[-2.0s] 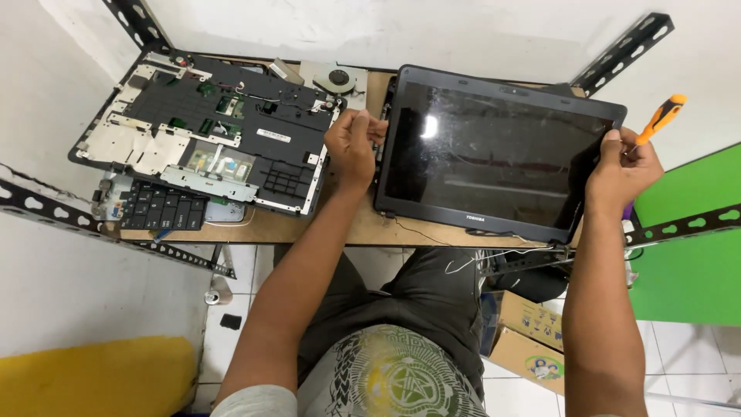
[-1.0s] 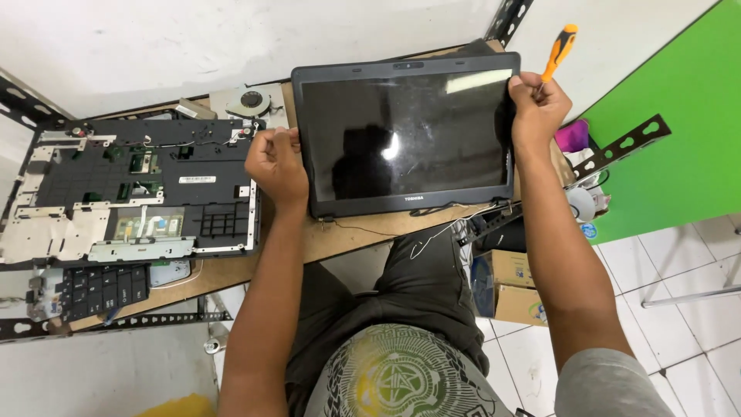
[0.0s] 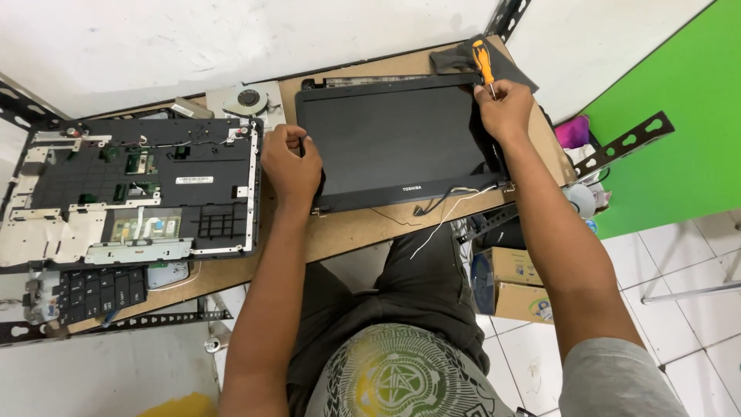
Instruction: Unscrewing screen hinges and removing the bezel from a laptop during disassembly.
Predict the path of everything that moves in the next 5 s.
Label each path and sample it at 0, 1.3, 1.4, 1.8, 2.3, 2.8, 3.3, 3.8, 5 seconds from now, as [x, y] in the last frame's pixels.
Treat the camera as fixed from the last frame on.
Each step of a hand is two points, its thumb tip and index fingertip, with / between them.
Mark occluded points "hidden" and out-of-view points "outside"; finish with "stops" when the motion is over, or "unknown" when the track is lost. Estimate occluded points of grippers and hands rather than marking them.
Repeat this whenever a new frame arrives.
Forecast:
orange-handled screwdriver: [485, 67] [478, 60] [477, 59] hidden hidden hidden hidden hidden [462, 64]
right hand: [481, 90]/[483, 93] [477, 84]/[479, 73] [477, 84]/[475, 74] [470, 84]/[460, 76] [467, 93]/[455, 77] [463, 89]/[450, 68] [467, 89]/[452, 73] [466, 96]/[446, 76] [435, 93]/[416, 81]

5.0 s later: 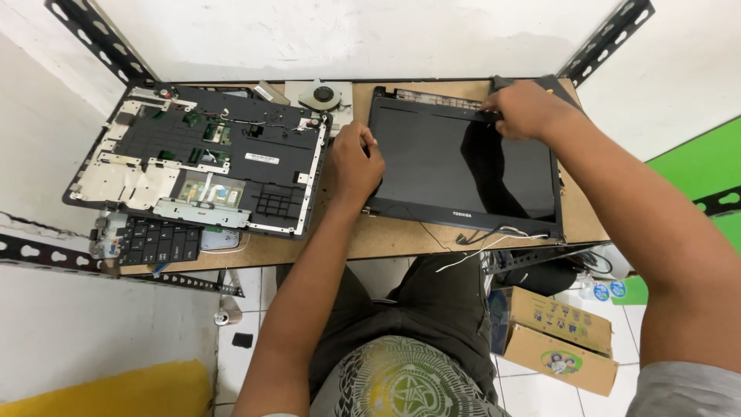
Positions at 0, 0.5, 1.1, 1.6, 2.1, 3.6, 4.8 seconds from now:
right hand: [503, 123]/[485, 108] [489, 125]/[484, 113] [492, 127]/[475, 103] [498, 126]/[473, 100] [462, 121]/[461, 108] [458, 123]/[441, 100] [437, 127]/[396, 102]

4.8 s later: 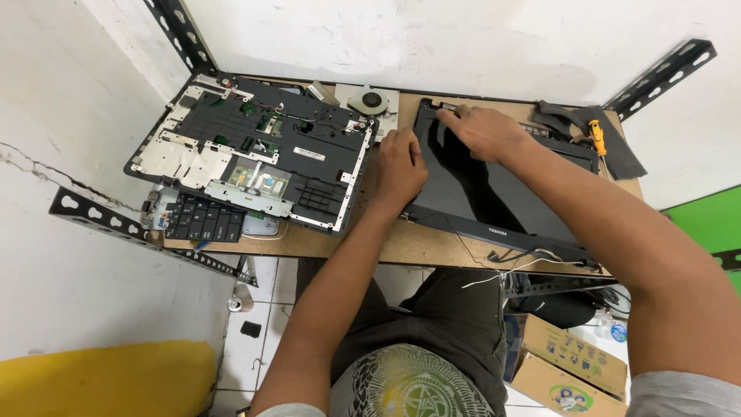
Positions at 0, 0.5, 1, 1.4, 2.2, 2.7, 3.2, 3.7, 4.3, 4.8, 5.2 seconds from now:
right hand: [480, 143]/[443, 114] [476, 141]/[446, 117] [475, 140]/[450, 115] [465, 124]/[469, 116] [459, 110]/[473, 116] [466, 100]/[474, 116] [462, 98]/[470, 119] [436, 103]/[448, 112] [430, 94]/[439, 107] [417, 105]/[435, 113] [419, 105]/[433, 110]

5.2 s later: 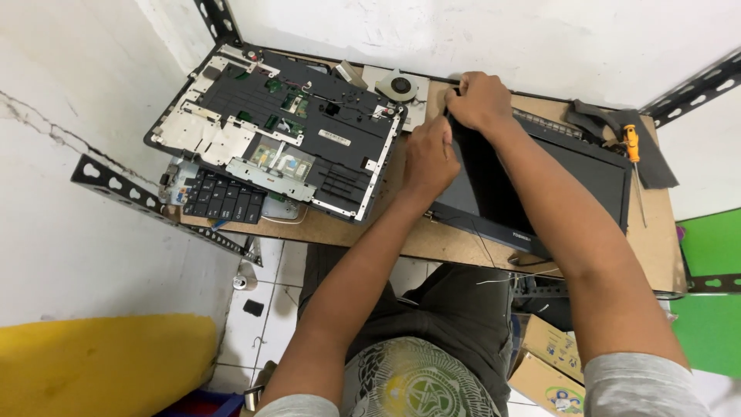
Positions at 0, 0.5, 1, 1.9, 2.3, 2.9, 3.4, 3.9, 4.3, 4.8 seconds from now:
left hand: [437, 149]/[443, 146] [439, 140]/[442, 147] [440, 140]/[443, 146] [452, 142]/[443, 145] [443, 141]/[439, 148] [442, 142]/[440, 148] [443, 144]/[441, 149] [442, 146]/[439, 152] stops
right hand: [452, 93]/[468, 100] [450, 96]/[459, 103] [454, 97]/[461, 99] [455, 98]/[462, 100] [446, 95]/[460, 98] [552, 146]/[561, 133] [567, 127]/[582, 142] [598, 129]/[605, 156] [594, 131]/[602, 156] [610, 125]/[632, 155]

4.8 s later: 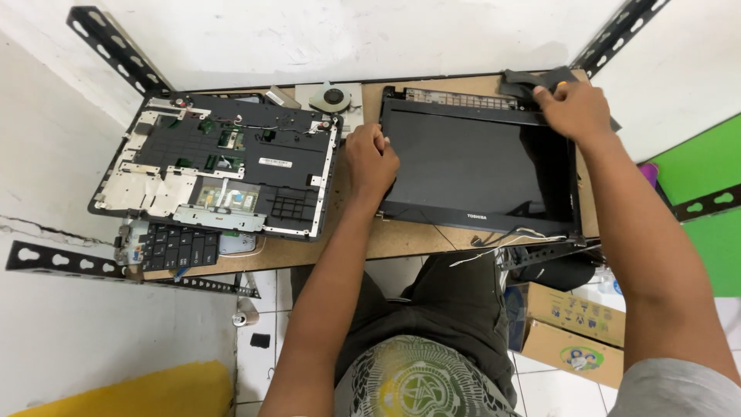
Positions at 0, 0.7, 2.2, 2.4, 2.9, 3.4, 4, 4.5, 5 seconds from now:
right hand: [538, 89]/[565, 113] [554, 132]/[568, 129] [551, 137]/[573, 123] [561, 154]/[576, 139] [560, 199]/[583, 193] [568, 200]/[583, 193] [574, 198]/[570, 192] [570, 193]/[581, 178] [569, 186]/[578, 177]

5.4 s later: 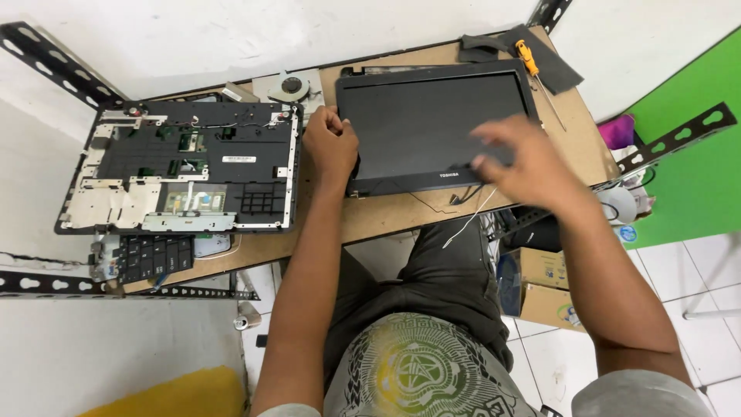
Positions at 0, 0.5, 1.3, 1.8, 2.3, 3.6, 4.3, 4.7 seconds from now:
left hand: [344, 124]/[338, 131] [345, 124]/[341, 132] [345, 125]/[341, 133] [343, 126]/[341, 134] [343, 126]/[339, 133] [342, 128]/[336, 134] [333, 114]/[329, 127] [324, 111]/[329, 125]
right hand: [478, 165]/[477, 134] [433, 199]/[431, 175] [434, 195]/[430, 174] [432, 194]/[431, 176] [411, 197]/[413, 180] [380, 200]/[378, 180] [371, 205]/[363, 181] [368, 209]/[363, 183]

